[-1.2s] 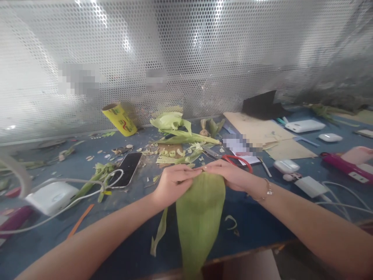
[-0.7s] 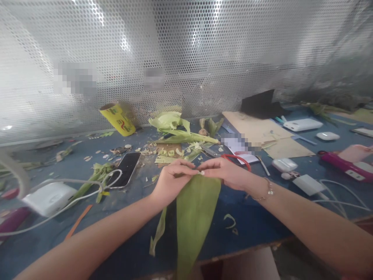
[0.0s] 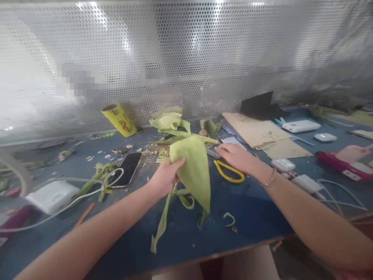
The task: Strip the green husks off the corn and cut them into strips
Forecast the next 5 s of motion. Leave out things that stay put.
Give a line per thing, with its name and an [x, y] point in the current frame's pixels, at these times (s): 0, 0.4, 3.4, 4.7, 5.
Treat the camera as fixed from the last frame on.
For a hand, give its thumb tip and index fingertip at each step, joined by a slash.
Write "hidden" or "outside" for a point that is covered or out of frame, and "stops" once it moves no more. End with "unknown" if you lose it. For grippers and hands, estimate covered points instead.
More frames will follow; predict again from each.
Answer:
broad green corn husk leaf: [194, 170] [165, 142] [150, 130] [156, 130] [160, 134]
scissors with yellow and red handles: [224, 167] [224, 165] hidden [215, 171] [215, 172]
left hand: [188, 160]/[189, 159] [164, 145]/[161, 138] [150, 135]/[147, 131] [158, 135]/[154, 134] [161, 139]/[158, 138]
right hand: [216, 153]/[218, 159] [226, 167]/[227, 166] unknown

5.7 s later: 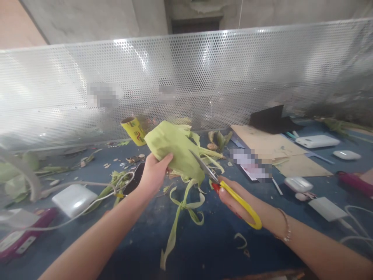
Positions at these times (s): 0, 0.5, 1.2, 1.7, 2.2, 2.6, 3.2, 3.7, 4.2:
broad green corn husk leaf: [175, 151] [182, 158] [198, 178] [202, 193] [201, 189] [212, 207] [226, 234] [209, 227] [210, 229]
scissors with yellow and red handles: [226, 189] [227, 191] [227, 188] [227, 184] [229, 174] [233, 176] stops
left hand: [174, 154]/[172, 154] [183, 162]/[180, 164] [199, 177]/[194, 177] [204, 188]/[202, 184] [205, 184]/[201, 179] [207, 179]/[207, 191] [201, 189]/[206, 184] [199, 193]/[208, 191] [205, 191]/[203, 187]
right hand: [215, 190]/[221, 195] [215, 194]/[218, 193] [216, 190]/[213, 189] [217, 187]/[221, 191] [223, 175]/[228, 177] [218, 172]/[212, 169] [212, 188]/[204, 182] [208, 186]/[205, 188] [209, 191]/[204, 189]

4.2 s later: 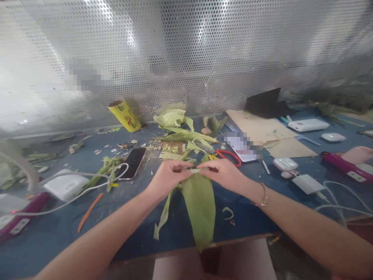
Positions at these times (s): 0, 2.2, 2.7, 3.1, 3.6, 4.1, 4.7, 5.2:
broad green corn husk leaf: [200, 205] [197, 167] [183, 169] [172, 158] [164, 154] [164, 151] [178, 152] [178, 152]
scissors with yellow and red handles: [223, 156] [223, 156] [216, 157] [218, 159] [210, 173] [211, 173] [211, 170] [213, 170]
left hand: [195, 172]/[194, 169] [177, 157]/[178, 155] [170, 150]/[167, 151] [161, 145]/[155, 144] [154, 141]/[149, 141] [152, 141]/[148, 140] [169, 147]/[167, 145] [169, 147]/[169, 145]

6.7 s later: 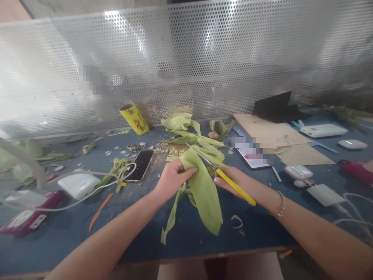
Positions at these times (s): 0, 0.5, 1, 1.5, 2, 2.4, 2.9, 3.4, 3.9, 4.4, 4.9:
broad green corn husk leaf: [203, 190] [200, 181] [202, 182] [215, 211] [208, 210] [212, 213] [209, 214] [211, 215] [214, 213] [200, 189] [186, 175]
scissors with yellow and red handles: [223, 176] [225, 167] [223, 164] [230, 162] [230, 162] [230, 162] [230, 162] [230, 162] [230, 162] [230, 162] [222, 163]
left hand: [197, 168]/[196, 168] [196, 167]/[196, 166] [198, 168]/[196, 164] [204, 174]/[200, 176] [198, 175]/[199, 172] [203, 177]/[201, 176] [201, 177]/[201, 176] [201, 174]/[202, 176] [202, 176]/[202, 177] [209, 176]/[206, 175] [190, 164]/[189, 160]
right hand: [211, 179]/[219, 184] [212, 167]/[223, 176] [224, 159]/[225, 164] [208, 170]/[204, 170] [206, 173]/[201, 173] [205, 176]/[202, 175] [205, 176]/[202, 176] [205, 177]/[202, 177] [206, 175]/[203, 175] [209, 164]/[208, 165] [226, 167]/[227, 165]

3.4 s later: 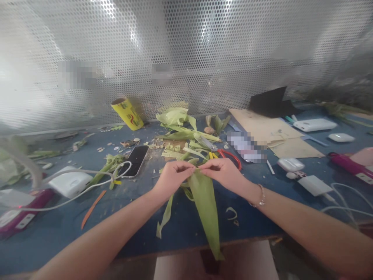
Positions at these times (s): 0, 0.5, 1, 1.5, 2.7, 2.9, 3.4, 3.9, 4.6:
broad green corn husk leaf: [206, 208] [209, 206] [195, 184] [181, 170] [176, 170] [175, 170] [177, 176] [176, 175] [204, 194]
scissors with yellow and red handles: [223, 156] [223, 156] [223, 156] [218, 158] [218, 167] [218, 166] [219, 169] [219, 160] [228, 160]
left hand: [196, 169]/[197, 171] [197, 171]/[197, 171] [204, 170]/[201, 170] [185, 159]/[184, 155] [185, 157]/[182, 155] [186, 157]/[182, 154] [192, 165]/[190, 163] [189, 160]/[186, 158] [202, 172]/[198, 166]
right hand: [200, 172]/[197, 172] [201, 169]/[199, 170] [204, 159]/[203, 160] [221, 162]/[223, 160] [211, 173]/[217, 173] [211, 173]/[223, 174] [212, 180]/[220, 176] [213, 164]/[224, 168] [203, 167]/[197, 164]

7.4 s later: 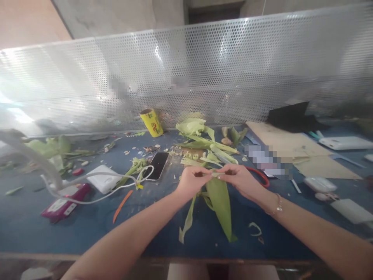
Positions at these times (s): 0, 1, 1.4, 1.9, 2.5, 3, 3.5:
broad green corn husk leaf: [220, 204] [217, 197] [222, 205] [211, 199] [216, 202] [216, 193] [218, 200]
left hand: [214, 176]/[213, 174] [210, 172]/[210, 169] [213, 177]/[216, 177] [205, 173]/[212, 171] [210, 177]/[216, 174] [211, 173]/[217, 169] [212, 176]/[214, 175]

